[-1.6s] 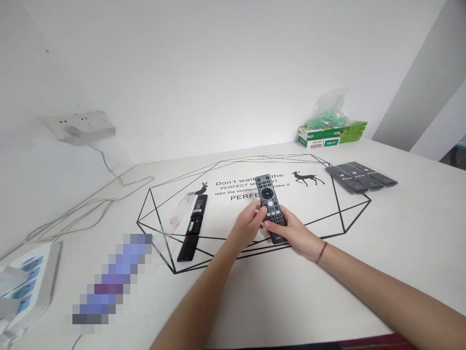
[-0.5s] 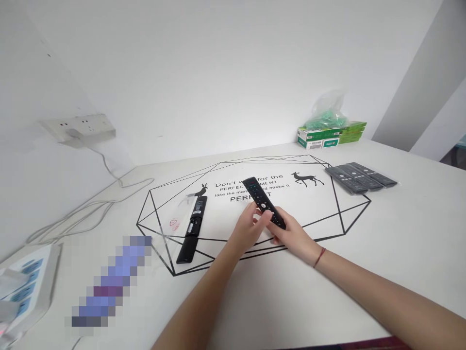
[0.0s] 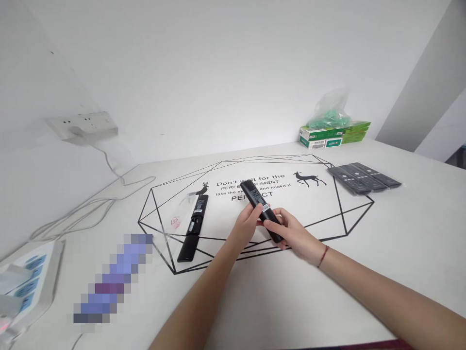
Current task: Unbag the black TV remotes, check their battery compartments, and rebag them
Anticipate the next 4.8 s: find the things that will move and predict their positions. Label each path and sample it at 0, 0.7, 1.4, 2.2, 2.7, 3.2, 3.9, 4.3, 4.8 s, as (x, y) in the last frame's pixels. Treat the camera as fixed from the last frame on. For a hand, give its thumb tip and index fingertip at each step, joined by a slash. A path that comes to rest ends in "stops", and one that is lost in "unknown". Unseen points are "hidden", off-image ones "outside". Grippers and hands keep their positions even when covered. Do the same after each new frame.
black TV remote: (261, 209) (263, 208) (248, 200) (221, 214) (215, 211) (214, 214) stops
black battery cover: (274, 229) (274, 230) (261, 218) (260, 222) (259, 232) (260, 234) (234, 255) (221, 253) (211, 252)
left hand: (261, 204)/(269, 206) (264, 205)/(265, 210) (248, 196)/(248, 200) (227, 212)/(221, 205) (218, 212)/(215, 205) (221, 204)/(217, 201) (186, 198)/(189, 199) (220, 213)/(219, 206) (217, 214)/(217, 205)
right hand: (265, 220)/(268, 221) (266, 217)/(262, 224) (262, 222)/(262, 225) (265, 223)/(264, 223) (263, 233)/(259, 223) (262, 238)/(260, 231) (236, 276)/(226, 261) (215, 269)/(213, 257) (213, 267)/(207, 253)

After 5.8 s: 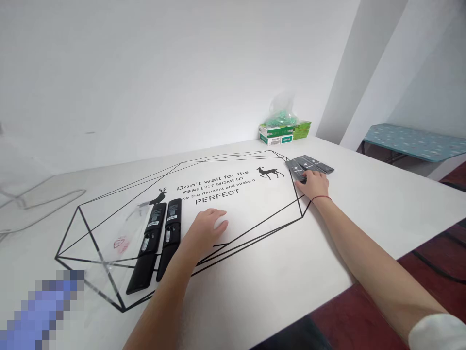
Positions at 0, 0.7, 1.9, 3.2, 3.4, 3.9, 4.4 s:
black TV remote: (298, 172) (219, 196) (214, 218) (207, 230) stops
clear plastic sleeve: (298, 172) (219, 196) (202, 193) (116, 244) (122, 242) (127, 238) (131, 234)
left hand: (225, 221)/(226, 214) (210, 197)/(223, 201) (194, 193)/(215, 190) (116, 228)/(112, 233) (122, 229)/(120, 231) (117, 226)/(116, 235) (137, 221)/(133, 225)
right hand: (297, 182)/(301, 177) (237, 195)/(238, 193) (211, 247)/(211, 243) (210, 256)/(209, 249) stops

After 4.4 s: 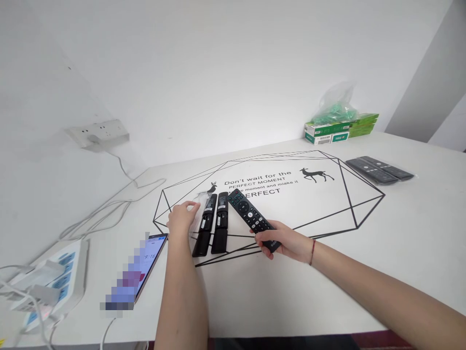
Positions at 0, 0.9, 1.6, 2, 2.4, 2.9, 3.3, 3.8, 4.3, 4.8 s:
black TV remote: (254, 219) (255, 219) (256, 219) (259, 211) (263, 208) (263, 204) (263, 206) (247, 206) (236, 206) (234, 207)
black battery cover: (219, 241) (219, 241) (219, 241) (219, 241) (219, 241) (219, 241) (219, 241) (268, 226) (270, 223) (264, 227)
left hand: (198, 204)/(195, 206) (198, 208)/(192, 203) (194, 202)/(190, 199) (238, 183)/(252, 190) (259, 192)/(264, 193) (256, 192)/(266, 197) (264, 197)/(264, 201) unknown
right hand: (256, 239)/(253, 237) (256, 238)/(254, 238) (257, 232)/(253, 234) (258, 219)/(254, 227) (261, 212)/(262, 220) (264, 208)/(260, 220) (261, 210)/(258, 219) (263, 212)/(263, 222) (267, 220)/(267, 221) (260, 230)/(256, 219)

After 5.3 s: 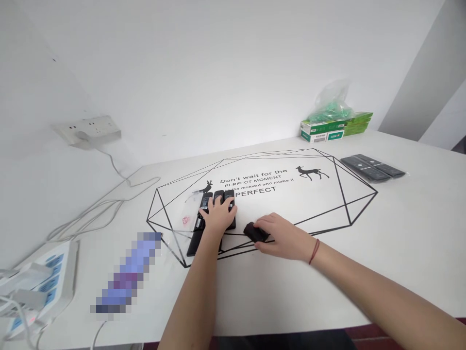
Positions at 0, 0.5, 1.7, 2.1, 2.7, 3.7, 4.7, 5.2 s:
black TV remote: (365, 168) (365, 168) (365, 168) (365, 168) (361, 168) (261, 188) (266, 190) (265, 202)
black battery cover: (256, 233) (231, 243) (229, 240) stops
clear plastic sleeve: (365, 168) (365, 168) (365, 168) (365, 168) (361, 168) (261, 188) (259, 180) (246, 173)
left hand: (233, 207)/(233, 199) (230, 204)/(232, 199) (233, 206)/(231, 197) (233, 205)/(233, 198) (250, 206)/(246, 199) (255, 190)/(263, 190) (250, 183)/(259, 179) (240, 180)/(243, 172)
right hand: (258, 244)/(253, 235) (240, 255)/(232, 249) (243, 251)/(238, 237) (330, 181)/(331, 172) (355, 178)/(369, 177) (258, 210)/(259, 212) (268, 211)/(266, 215) (264, 226)/(262, 227)

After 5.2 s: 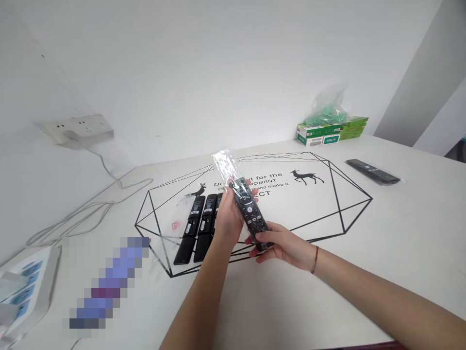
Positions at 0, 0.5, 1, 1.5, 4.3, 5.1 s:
black TV remote: (252, 213) (248, 225) (246, 225) (247, 226) (263, 204) (240, 196)
black battery cover: hidden hidden hidden hidden (269, 225) (253, 219)
clear plastic sleeve: (233, 181) (162, 217) (173, 226) (179, 223) stops
left hand: (231, 185)/(235, 177) (154, 195)/(157, 194) (169, 212)/(169, 213) (184, 218)/(181, 218) (262, 207)/(268, 205) (243, 199)/(244, 197)
right hand: (254, 235)/(253, 235) (251, 245)/(259, 250) (251, 240)/(258, 246) (252, 239)/(258, 246) (261, 211)/(260, 220) (257, 222)/(252, 219)

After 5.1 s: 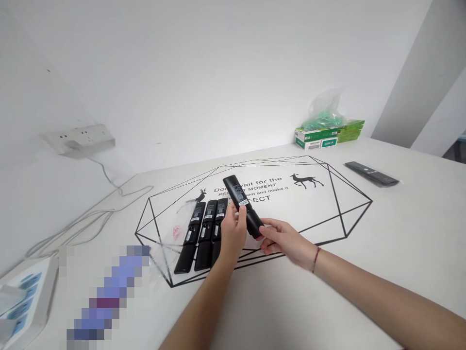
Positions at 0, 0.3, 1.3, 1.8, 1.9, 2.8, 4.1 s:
black TV remote: (240, 202) (236, 206) (236, 215) (233, 219) stops
black battery cover: (254, 225) (253, 228) (264, 231) (265, 245) (265, 247) (234, 254) (232, 254)
left hand: (244, 205)/(245, 203) (239, 207)/(238, 203) (243, 222)/(244, 219) (234, 238)/(226, 215) (229, 248)/(222, 218) (224, 228)/(215, 215) (243, 219)/(242, 211)
right hand: (258, 228)/(253, 225) (260, 227)/(256, 222) (268, 228)/(261, 220) (270, 253)/(266, 243) (273, 256)/(261, 243) (238, 266)/(232, 248) (329, 189)/(328, 183)

